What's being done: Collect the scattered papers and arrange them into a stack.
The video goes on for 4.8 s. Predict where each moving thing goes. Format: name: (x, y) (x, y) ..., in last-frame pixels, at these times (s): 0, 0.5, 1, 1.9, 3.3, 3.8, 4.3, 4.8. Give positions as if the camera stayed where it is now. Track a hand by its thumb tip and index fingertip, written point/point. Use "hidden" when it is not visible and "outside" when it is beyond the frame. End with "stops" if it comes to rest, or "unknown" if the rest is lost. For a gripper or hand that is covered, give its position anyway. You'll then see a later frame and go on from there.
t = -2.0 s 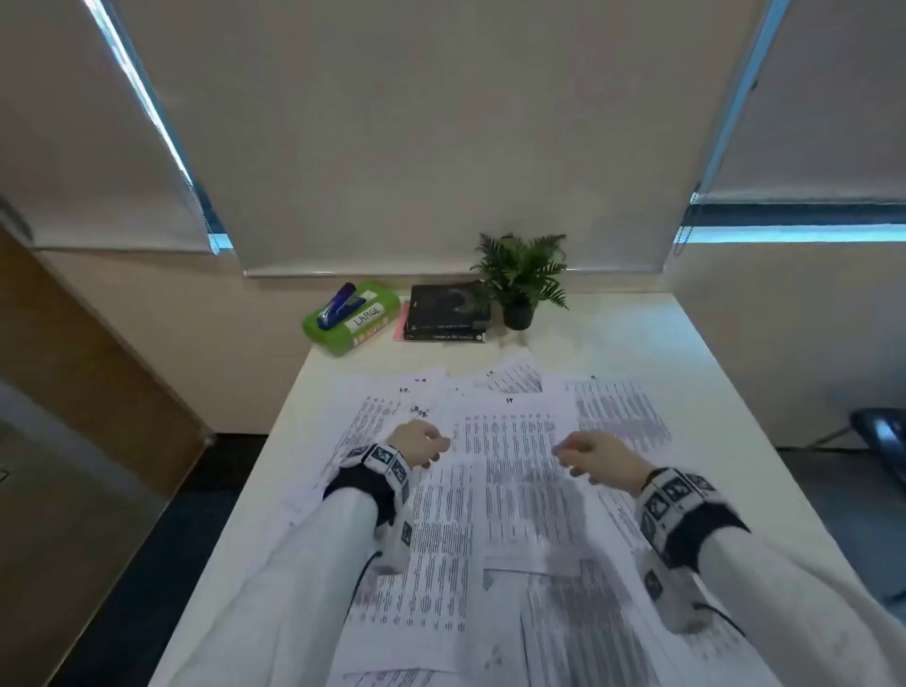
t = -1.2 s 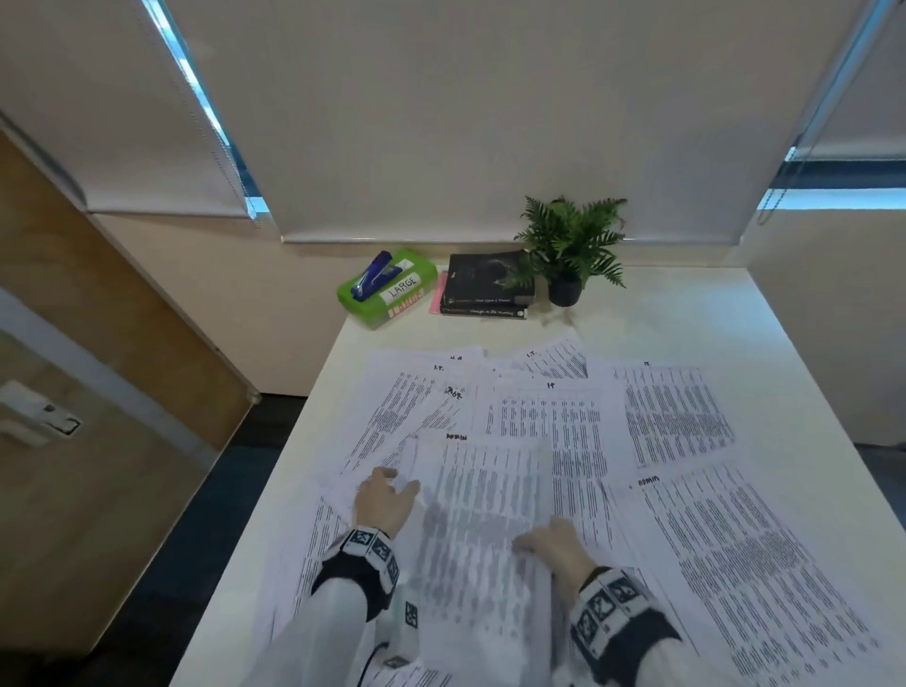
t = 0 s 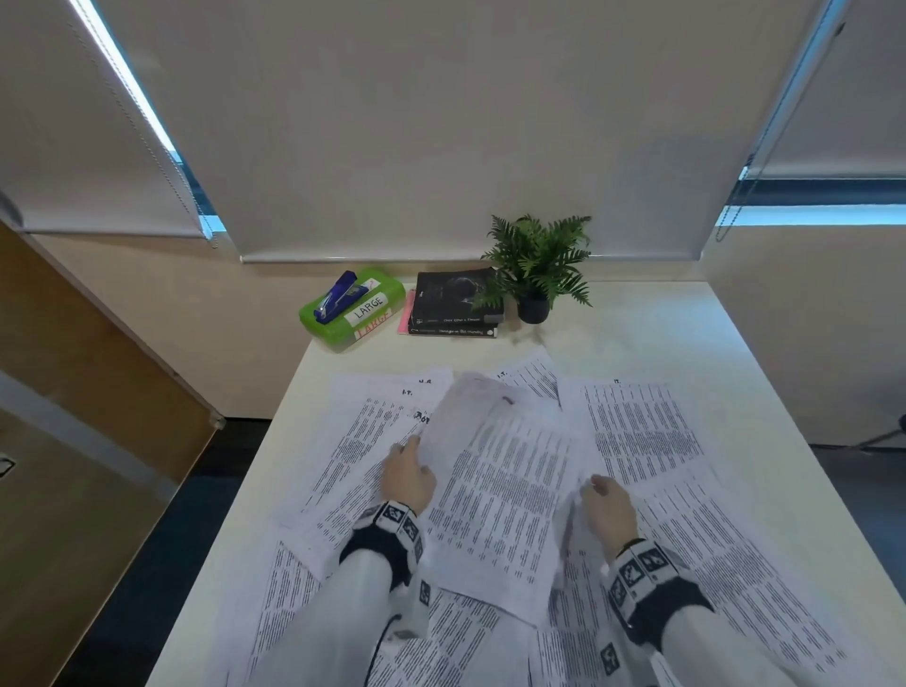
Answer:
stack of printed papers: (498, 496) (494, 495) (467, 531) (492, 552) (517, 532) (517, 540) (496, 550) (498, 522)
printed paper sheets: (729, 567) (729, 567) (704, 603) (781, 517) hidden hidden hidden hidden
printed paper sheets: (637, 431) (637, 431) (637, 431) (637, 431) (723, 412) (767, 304) (540, 462) hidden
left hand: (424, 466)/(416, 441) (440, 486)/(435, 442) (418, 552)/(396, 507) (424, 555)/(413, 519) (441, 521)/(424, 500) (442, 523)/(422, 502) (415, 480)/(416, 494) (440, 527)/(427, 503)
right hand: (587, 492)/(594, 484) (551, 503)/(557, 480) (718, 596)/(801, 563) (882, 556)/(872, 539) (796, 470)/(789, 452) (817, 360)/(825, 345) (600, 494)/(616, 461) (584, 591)/(579, 547)

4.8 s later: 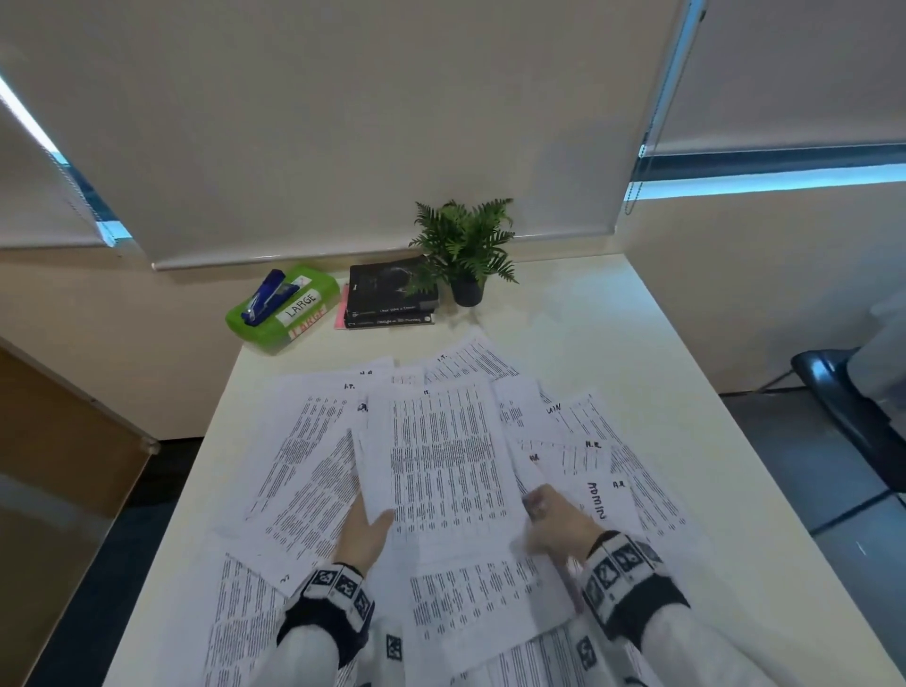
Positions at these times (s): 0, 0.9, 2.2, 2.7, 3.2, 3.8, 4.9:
stack of printed papers: (446, 496) (445, 484) (435, 492) (410, 498) (408, 521) (392, 535) (405, 527)
printed sheets with handwritten heading: (562, 596) (562, 596) (564, 627) (573, 436) hidden hidden hidden
left hand: (391, 510)/(377, 490) (383, 524)/(374, 492) (379, 536)/(362, 503) (359, 544)/(349, 507) (366, 535)/(348, 504) (346, 549)/(323, 508) (353, 540)/(332, 501)
right hand: (530, 546)/(523, 507) (640, 380)/(623, 375) (626, 643)/(629, 603) (658, 471)/(650, 438) (561, 550)/(580, 516) (597, 552)/(610, 502) (571, 529)/(592, 506)

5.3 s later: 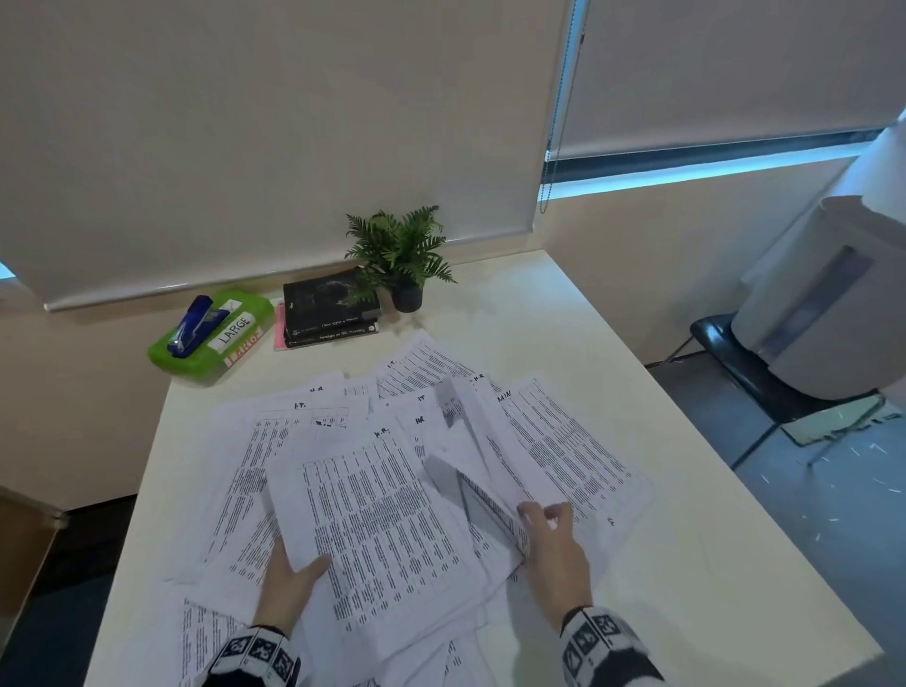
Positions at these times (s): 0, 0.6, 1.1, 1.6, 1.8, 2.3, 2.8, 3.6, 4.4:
stack of printed papers: (382, 535) (381, 531) (378, 529) (379, 533) (381, 532) (379, 541) (378, 549) (373, 554) (515, 482)
printed sheet marked ADMIN: (573, 453) (573, 453) (573, 453) (573, 453) (573, 453) (573, 453) (545, 491) (433, 454) hidden
left hand: (330, 554)/(301, 521) (332, 559)/(306, 520) (336, 515)/(301, 510) (335, 549)/(300, 519) (333, 550)/(301, 520) (346, 532)/(306, 507) (345, 541)/(305, 510) (281, 500)/(287, 502) (449, 489)/(417, 450)
right hand: (538, 542)/(520, 510) (637, 449)/(632, 456) (469, 474)/(479, 459) (509, 448)/(506, 439) (560, 378)/(556, 374) (494, 458)/(502, 445) (563, 481)/(600, 453) (508, 456)/(496, 446) (552, 460)/(551, 422)

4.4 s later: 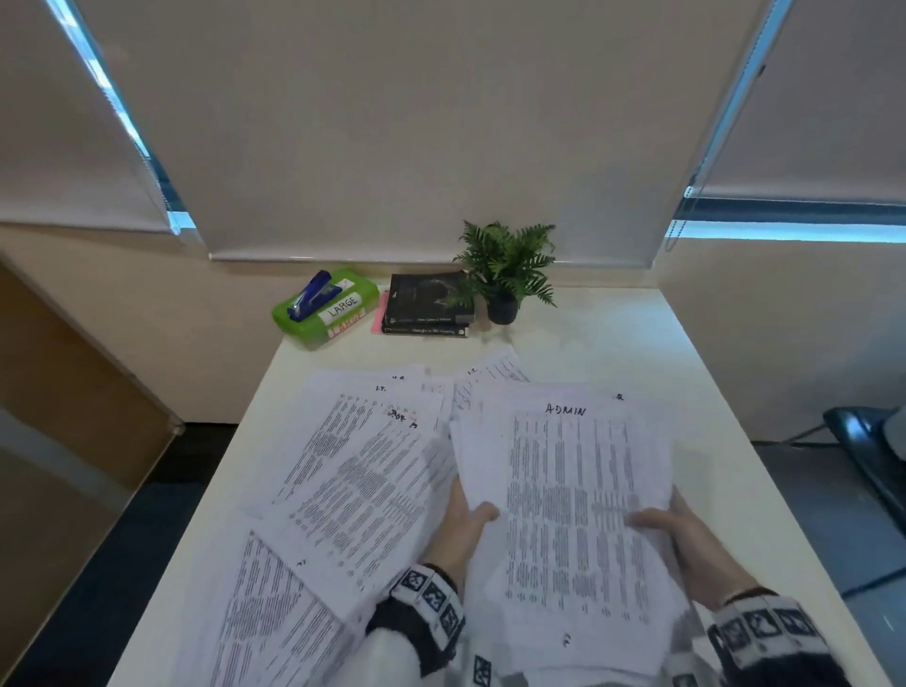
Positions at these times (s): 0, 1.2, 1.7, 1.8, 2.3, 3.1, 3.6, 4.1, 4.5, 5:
stack of printed papers: (569, 524) (684, 570) stops
bundle of printed papers: (361, 510) (381, 509) (397, 650) (402, 657) (449, 592) (356, 462) (360, 437) (327, 404) (353, 403) (325, 575)
left hand: (501, 514)/(477, 464) (353, 486)/(329, 455) (345, 591)/(345, 557) (365, 596)/(340, 547) (402, 544)/(414, 496) (331, 439)/(307, 431) (318, 424)/(308, 413) (293, 444)/(272, 433) (312, 413)/(310, 396) (267, 572)/(261, 556)
right hand: (617, 519)/(625, 478) (424, 525)/(424, 526) (467, 671)/(485, 671) (472, 673)/(479, 681) (509, 639)/(515, 637) (398, 472)/(427, 467) (412, 447)/(425, 440) (361, 443)/(364, 425) (414, 431)/(420, 405) (397, 581)/(392, 561)

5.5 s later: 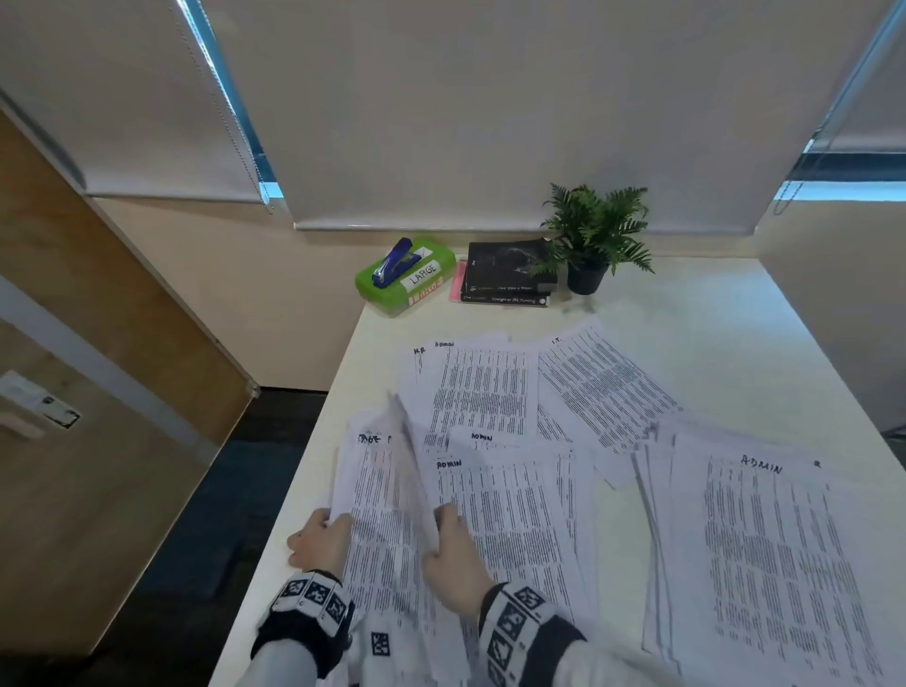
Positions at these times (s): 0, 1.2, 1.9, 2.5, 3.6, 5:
bundle of printed papers: (389, 524) (551, 512) (521, 397) (474, 406) (706, 503) hidden
bundle of printed papers marked HR: (424, 469) (424, 469) (424, 469) (424, 469) (424, 469) (413, 521)
left hand: (344, 525)/(335, 519) (476, 504)/(476, 467) (447, 407)/(439, 387) (425, 395)/(405, 406) (496, 454)/(495, 448) (363, 483)/(337, 451)
right hand: (432, 554)/(429, 518) (595, 541)/(604, 530) (566, 426)/(567, 407) (517, 416)/(536, 412) (782, 510)/(776, 482) (519, 491)/(520, 475)

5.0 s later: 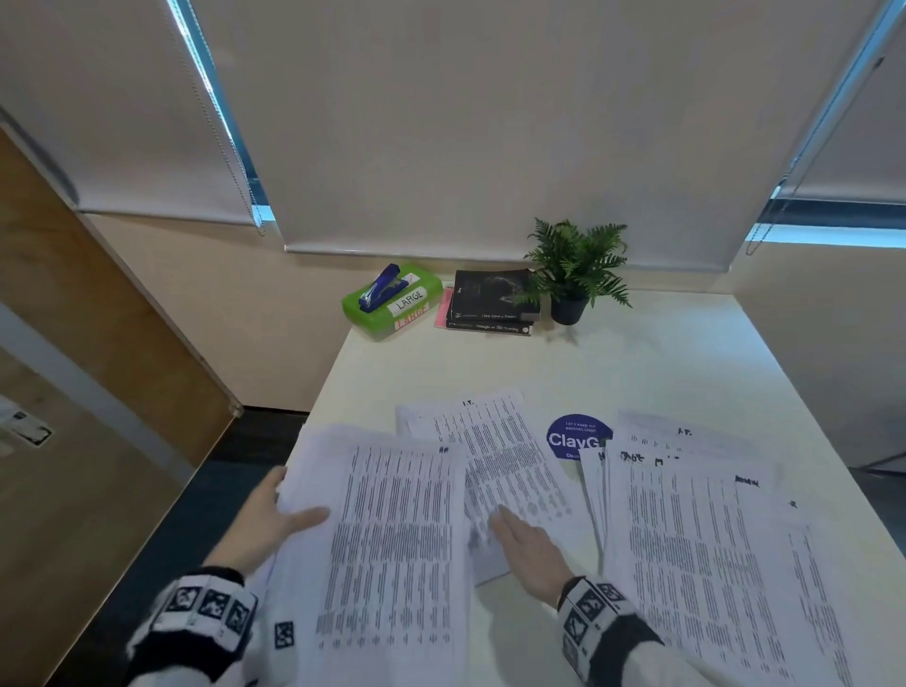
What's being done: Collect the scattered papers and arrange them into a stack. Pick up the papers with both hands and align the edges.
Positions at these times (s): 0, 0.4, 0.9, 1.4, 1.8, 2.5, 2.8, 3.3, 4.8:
stack of printed papers: (736, 567) (736, 567) (736, 567) (736, 567) (736, 567) (702, 568) (657, 545) (596, 528) (581, 446)
bundle of printed papers marked HR: (379, 552) (436, 431) (480, 468) (465, 480) (469, 495) hidden hidden hidden hidden
left hand: (335, 510)/(311, 477) (380, 398)/(376, 373) (423, 473)/(382, 462) (423, 475)/(394, 484) (407, 486)/(403, 463) (612, 555)/(579, 543) (594, 551)/(557, 533) (536, 527)/(485, 521) (525, 438)/(489, 404)
right hand: (493, 522)/(496, 504) (543, 447)/(503, 461) (559, 462)/(563, 454) (522, 478)/(546, 474) (533, 507)/(537, 480) (813, 613)/(867, 626) (737, 570)/(764, 555) (650, 544)/(695, 551) (642, 457)/(667, 407)

